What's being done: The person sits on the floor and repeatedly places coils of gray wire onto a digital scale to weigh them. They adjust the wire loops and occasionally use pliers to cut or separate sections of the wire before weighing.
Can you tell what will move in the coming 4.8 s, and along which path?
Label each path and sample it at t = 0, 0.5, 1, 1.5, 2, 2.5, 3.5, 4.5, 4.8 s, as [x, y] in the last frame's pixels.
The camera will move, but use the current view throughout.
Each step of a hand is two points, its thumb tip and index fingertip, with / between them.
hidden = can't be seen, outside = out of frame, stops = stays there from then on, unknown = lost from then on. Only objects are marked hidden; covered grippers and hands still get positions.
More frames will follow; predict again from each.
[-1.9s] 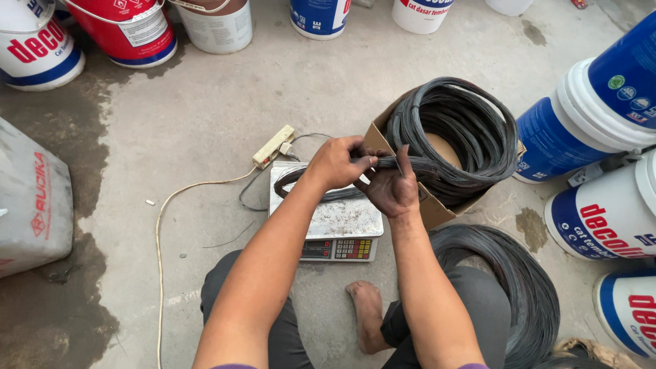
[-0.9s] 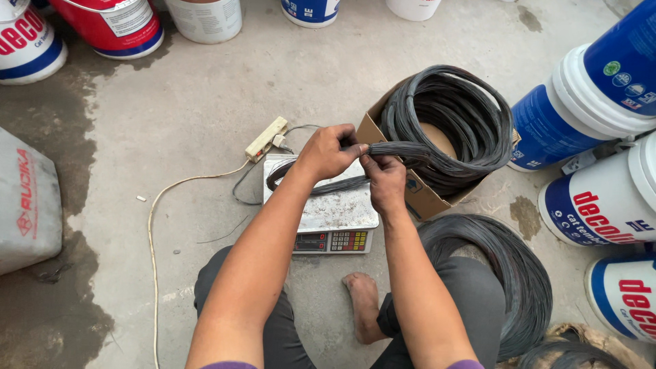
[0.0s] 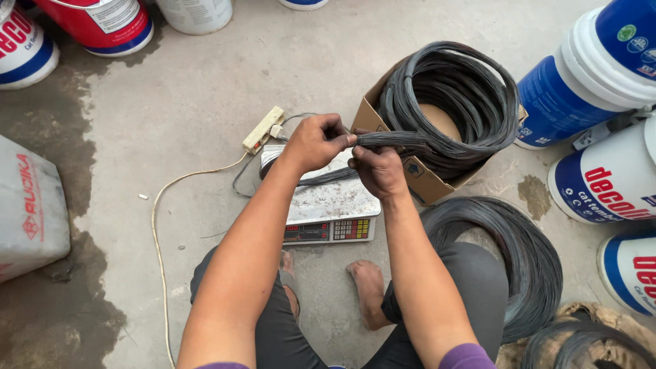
tied gray wire coil: [346, 159] [345, 159] [346, 159] [342, 152] [323, 165] [299, 151] [345, 136] [380, 151] [363, 150]
left hand: [351, 140]/[345, 141] [352, 141]/[347, 142] [356, 141]/[351, 141] [333, 127]/[323, 129] [334, 161]/[342, 116] [306, 131]/[291, 128] [270, 98]/[261, 98] [310, 152]/[296, 152] [298, 150]/[272, 144]
right hand: [353, 149]/[355, 130] [355, 148]/[356, 132] [376, 131]/[370, 125] [386, 134]/[366, 133] [355, 134]/[351, 140] [357, 151]/[380, 149] [422, 145]/[415, 157] [451, 135]/[462, 146] [434, 130]/[435, 147]

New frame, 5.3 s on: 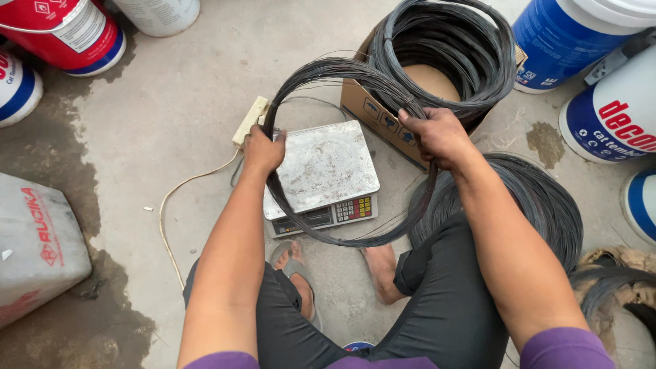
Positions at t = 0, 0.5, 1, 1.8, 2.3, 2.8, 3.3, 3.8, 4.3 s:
tied gray wire coil: [348, 152] [360, 142] [366, 98] [343, 131] [342, 131] [341, 125] [342, 125] [356, 123] [424, 84]
left hand: [282, 134]/[260, 131] [278, 113]/[270, 121] [286, 116]/[280, 119] [284, 129]/[261, 136] [251, 98]/[261, 114] [228, 95]/[266, 120] [238, 94]/[267, 119] [280, 86]/[281, 101] [342, 38]/[338, 54]
right hand: [397, 111]/[412, 128] [424, 99]/[437, 116] [449, 82]/[462, 95] [425, 136]/[428, 129] [418, 136]/[427, 128] [416, 134]/[426, 131] [416, 135]/[427, 132] [429, 136]/[438, 130] [497, 111]/[508, 106]

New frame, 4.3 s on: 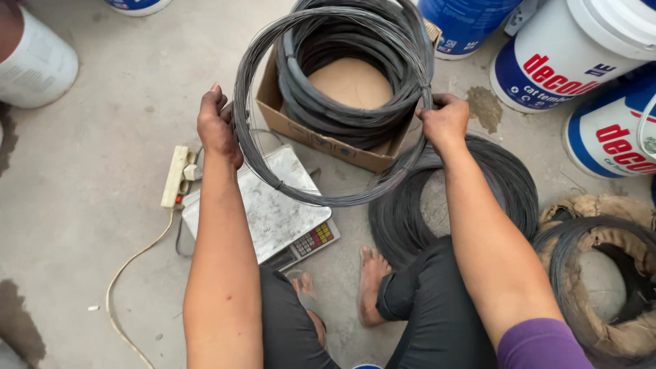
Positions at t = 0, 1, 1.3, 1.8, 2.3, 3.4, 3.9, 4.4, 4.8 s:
tied gray wire coil: [332, 106] [353, 64] [356, 62] [348, 57] [350, 60] [352, 56] [354, 61] [356, 54] [356, 51]
left hand: [219, 88]/[228, 97] [309, 93]/[277, 90] [303, 78]/[278, 73] [332, 98]/[313, 97] [346, 107]/[336, 122] [324, 94]/[287, 98] [345, 106]/[323, 100] [342, 95]/[304, 74] [341, 112]/[326, 92]
right hand: [417, 110]/[426, 101] [403, 98]/[437, 82] [424, 94]/[442, 73] [404, 77]/[442, 56] [380, 123]/[379, 107] [397, 121]/[394, 94] [383, 133]/[383, 118] [390, 126]/[382, 114] [388, 116]/[382, 107]

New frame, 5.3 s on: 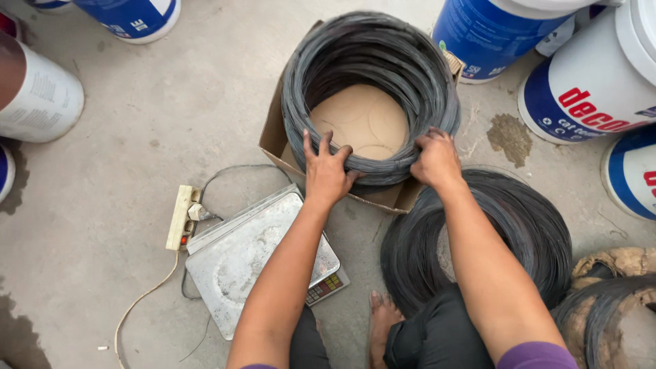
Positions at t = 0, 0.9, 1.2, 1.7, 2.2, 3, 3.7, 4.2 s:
tied gray wire coil: [369, 94] [373, 92] [372, 91] [374, 92] [374, 114] stops
left hand: [361, 175]/[350, 151] [329, 170]/[333, 121] [337, 170]/[339, 121] [366, 197]/[371, 154] [383, 230]/[385, 204] [514, 296]/[498, 254] [454, 299]/[444, 281] [452, 302]/[445, 284]
right hand: [421, 164]/[417, 154] [430, 166]/[416, 130] [415, 170]/[405, 132] [392, 181]/[390, 155] [398, 207]/[399, 181] [554, 296]/[566, 275] [491, 322]/[501, 320] [466, 321]/[480, 318]

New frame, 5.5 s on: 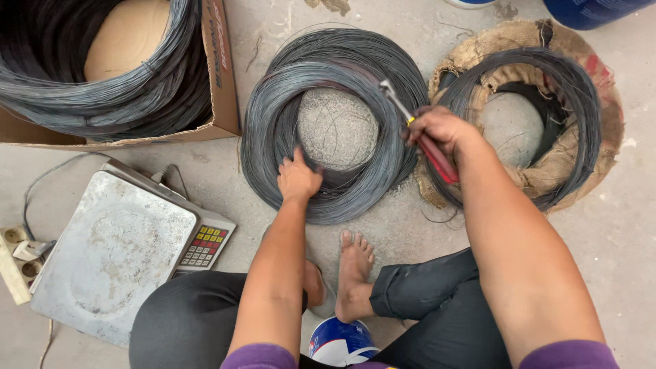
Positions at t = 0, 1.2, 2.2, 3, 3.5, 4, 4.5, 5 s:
red-handled pliers: [418, 131] [401, 198] stops
left hand: [321, 168]/[299, 150] [270, 176]/[248, 186] [328, 213]/[327, 205] [324, 204]/[283, 180] [287, 190]/[257, 210] [271, 194]/[255, 202] [275, 174]/[255, 191] [243, 196]/[260, 208]
right hand: [414, 139]/[408, 124] [377, 157]/[388, 156] [344, 210]/[337, 192] [352, 210]/[341, 197] [327, 228]/[322, 213] [302, 229]/[298, 218] [318, 239]/[315, 209] [307, 224]/[323, 219]

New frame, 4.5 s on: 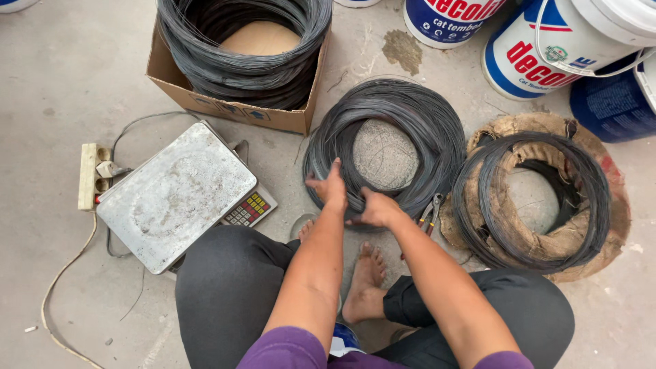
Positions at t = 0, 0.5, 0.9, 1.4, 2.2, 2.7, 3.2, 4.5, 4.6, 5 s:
loose gray wire bundle: [375, 159] [376, 152] [383, 144] [379, 151] [393, 151] [396, 148] [423, 133] [458, 145] [454, 147] [452, 140]
left hand: [338, 160]/[312, 173] [306, 169]/[309, 190] [327, 167]/[309, 187] [348, 150]/[322, 160] [372, 120]/[344, 128] [362, 112]/[339, 126] [408, 138]/[399, 148] [488, 165]/[478, 159] [491, 183]/[471, 150] [480, 199]/[464, 197]
right hand: [358, 219]/[359, 198] [353, 204]/[363, 208] [368, 181]/[377, 185] [348, 202]/[358, 201] [389, 220]/[396, 221] [390, 215]/[391, 217] [426, 135]/[414, 119] [459, 131]/[471, 133] [466, 133]/[473, 134] [476, 106]/[482, 121]

